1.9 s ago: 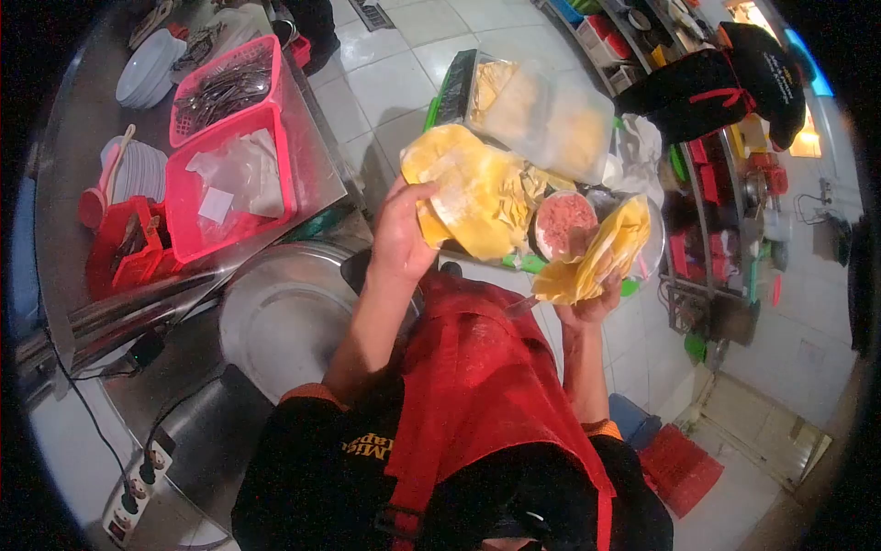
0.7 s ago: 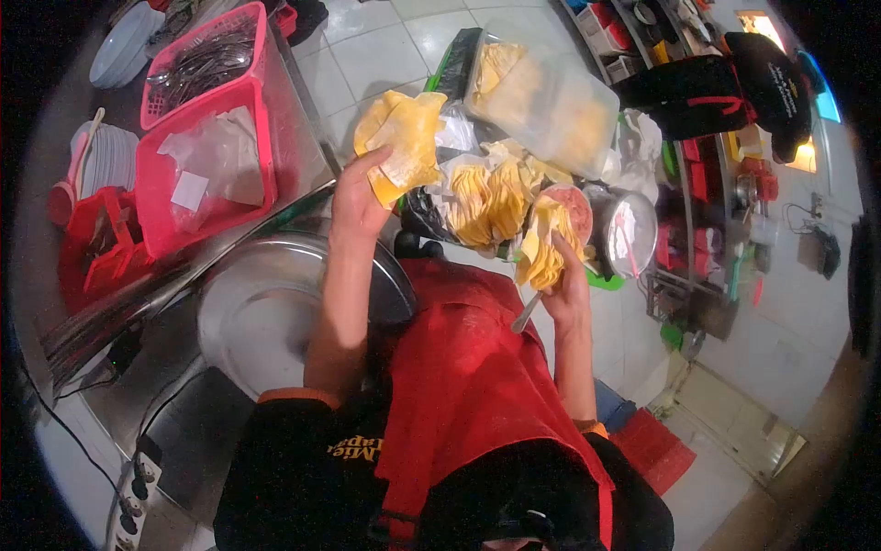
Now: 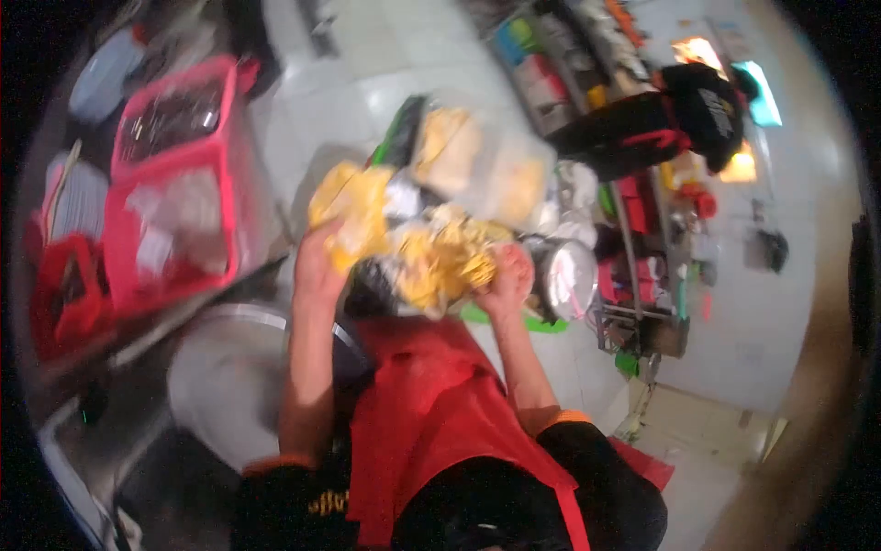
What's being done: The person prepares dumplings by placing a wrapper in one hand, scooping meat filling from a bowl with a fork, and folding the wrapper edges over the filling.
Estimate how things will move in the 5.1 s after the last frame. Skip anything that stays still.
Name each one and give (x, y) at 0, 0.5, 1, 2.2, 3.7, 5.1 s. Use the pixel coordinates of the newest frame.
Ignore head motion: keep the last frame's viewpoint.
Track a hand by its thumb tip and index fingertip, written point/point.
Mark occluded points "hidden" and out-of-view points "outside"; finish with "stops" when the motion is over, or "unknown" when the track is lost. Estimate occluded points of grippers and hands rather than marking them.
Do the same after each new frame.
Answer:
stack of yellow dumpling wrappers: (351, 211) (356, 210) (355, 210) (351, 211) (369, 218) (389, 238)
bunch of folded yellow dumplings: (468, 262) (458, 258) (461, 246) (441, 251) (483, 268) (483, 268)
left hand: (340, 219)/(344, 195) (340, 215)/(345, 189) (338, 212)/(344, 189) (334, 214)/(340, 189) (361, 227)/(367, 197) (373, 239)/(390, 209)
right hand: (496, 246)/(482, 244) (476, 233)/(461, 234) (443, 230)/(433, 240) (426, 232)/(416, 240) (387, 249)/(405, 225) (432, 256)/(424, 260)

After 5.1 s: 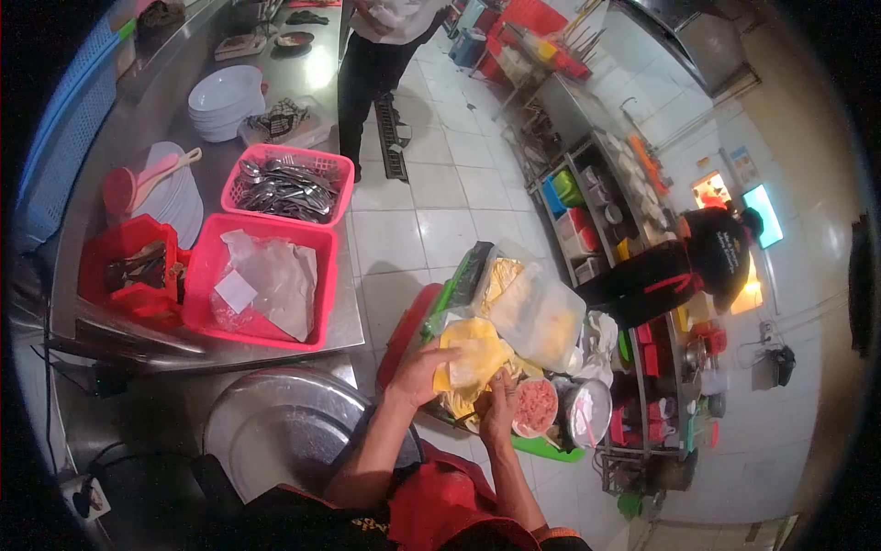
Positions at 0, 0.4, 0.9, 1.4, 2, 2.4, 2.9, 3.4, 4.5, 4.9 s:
metal fork: (504, 397) (501, 401) (499, 404) (490, 407) (505, 397) (496, 396) (506, 399) (514, 401) (514, 414) (519, 427)
right hand: (496, 374)/(488, 377) (484, 382)/(482, 376) (484, 387)/(484, 375) (489, 390)/(489, 381) (498, 381)/(493, 376) (482, 384)/(483, 376) (489, 386)/(487, 384) (498, 383)/(498, 382) (501, 396)/(503, 393) (511, 406)/(513, 403)

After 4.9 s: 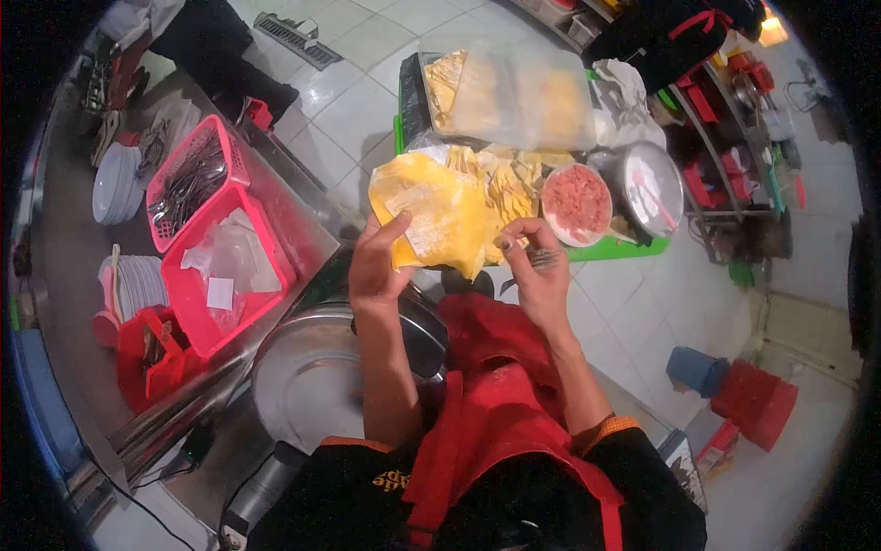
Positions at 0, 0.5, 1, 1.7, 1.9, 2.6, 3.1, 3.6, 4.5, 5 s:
stack of yellow dumpling wrappers: (429, 212) (424, 211) (413, 211) (418, 211) (418, 212) (420, 226) (425, 232) (435, 233) (425, 227) (411, 219)
metal fork: (531, 264) (508, 263) (501, 262) (504, 259) (513, 256) (521, 265) (516, 246) (525, 250) (529, 257) (546, 248)
left hand: (406, 213)/(406, 185) (402, 214)/(403, 186) (387, 218)/(389, 190) (395, 217)/(401, 184) (391, 224)/(394, 189) (404, 242)/(405, 206) (400, 254)/(410, 210) (409, 237)/(418, 204) (399, 231)/(407, 195) (377, 211)/(391, 186)
right hand: (505, 239)/(509, 232) (470, 251)/(474, 241) (462, 253)/(465, 243) (463, 245)/(466, 238) (475, 240)/(476, 235) (487, 247)/(489, 244) (481, 234)/(480, 220) (491, 236)/(496, 241) (497, 235)/(502, 242) (515, 226)/(515, 229)

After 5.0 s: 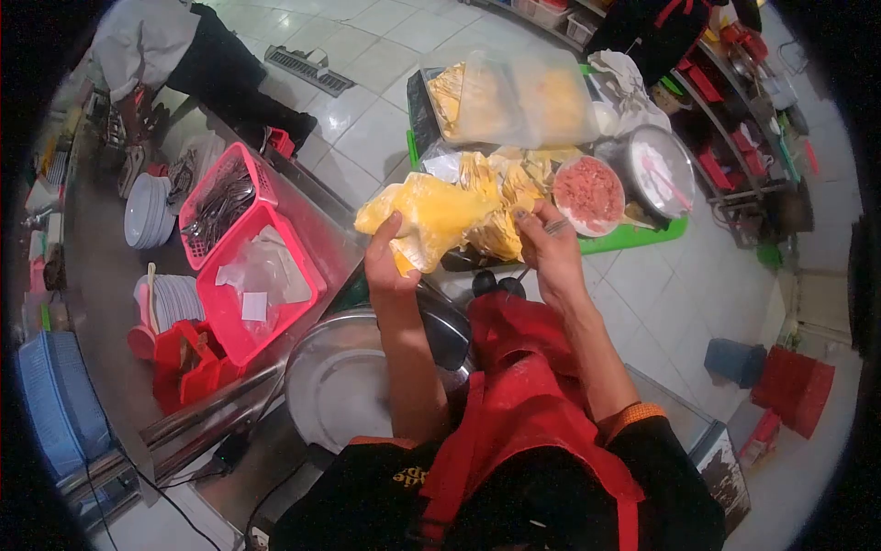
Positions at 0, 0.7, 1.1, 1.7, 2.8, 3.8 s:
stack of yellow dumpling wrappers: (424, 218) (409, 215) (421, 214) (427, 211) (419, 216) (449, 222)
metal fork: (551, 230) (521, 236) hidden hidden hidden (502, 254)
left hand: (391, 212)/(404, 190) (398, 218)/(392, 198) (390, 207)/(404, 188) (385, 206)/(402, 186) (390, 212)/(409, 193) (413, 203)/(452, 184)
right hand: (518, 213)/(519, 215) (488, 223)/(496, 208) (459, 225)/(461, 217) (477, 216)/(478, 213) (475, 226)/(476, 221) (465, 250)/(474, 229)

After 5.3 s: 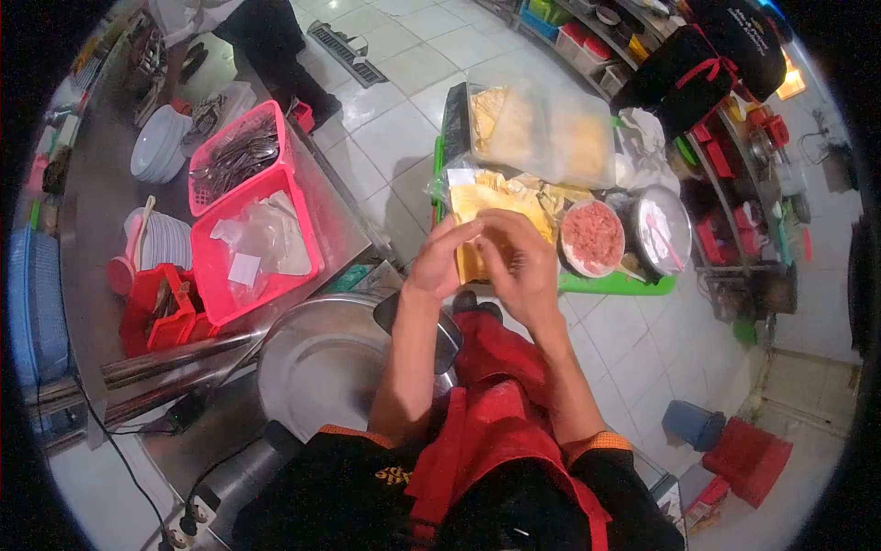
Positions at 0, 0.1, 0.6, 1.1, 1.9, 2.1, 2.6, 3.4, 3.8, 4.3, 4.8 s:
stack of yellow dumpling wrappers: (475, 225) (488, 231) (497, 247) (496, 240) (488, 231) (482, 229) (481, 227) (438, 212) (444, 214) (451, 217) (455, 220)
metal fork: (513, 262) (549, 258) (567, 252) (565, 269) (527, 305) (541, 298) (572, 281) (559, 272) (511, 355) (585, 256) (588, 267)
left hand: (472, 223)/(487, 205) (476, 222)/(488, 202) (475, 241)/(489, 212) (471, 217)/(498, 208) (457, 206)/(480, 185) (449, 205)/(472, 188) (444, 200)/(466, 176) (397, 197)/(418, 167) (403, 197)/(427, 168) (416, 198)/(434, 171) (419, 201)/(439, 177)
right hand: (486, 237)/(491, 227) (519, 232)/(528, 225) (534, 235)/(529, 232) (549, 241)/(548, 238) (523, 289)/(518, 271) (523, 286)/(518, 276) (558, 255)/(560, 251) (547, 234)/(562, 220) (502, 349)/(494, 332) (588, 276)/(591, 245) (593, 282)/(593, 256)

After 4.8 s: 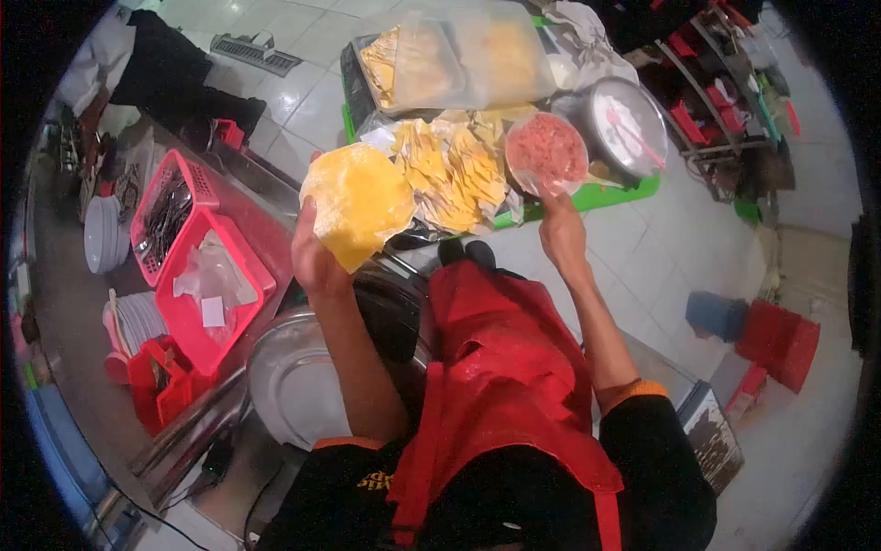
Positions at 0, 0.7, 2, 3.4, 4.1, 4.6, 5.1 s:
stack of yellow dumpling wrappers: (357, 202) (413, 164) (452, 150) (464, 161) (469, 171) (481, 171) (526, 196)
metal fork: (545, 193) (543, 187) (546, 192) (561, 164) (531, 175) (538, 180) hidden
left hand: (307, 202)/(325, 163) (368, 145)/(380, 133) (409, 136)/(442, 125) (423, 140)/(452, 133) (445, 151)/(469, 138) (481, 168)/(476, 145) (527, 181)/(522, 165)
right hand: (557, 208)/(547, 179) (551, 212)/(542, 177) (559, 200)/(551, 183) (576, 182)/(565, 165) (562, 196)/(549, 152) (545, 205)/(527, 169) (556, 200)/(572, 188)

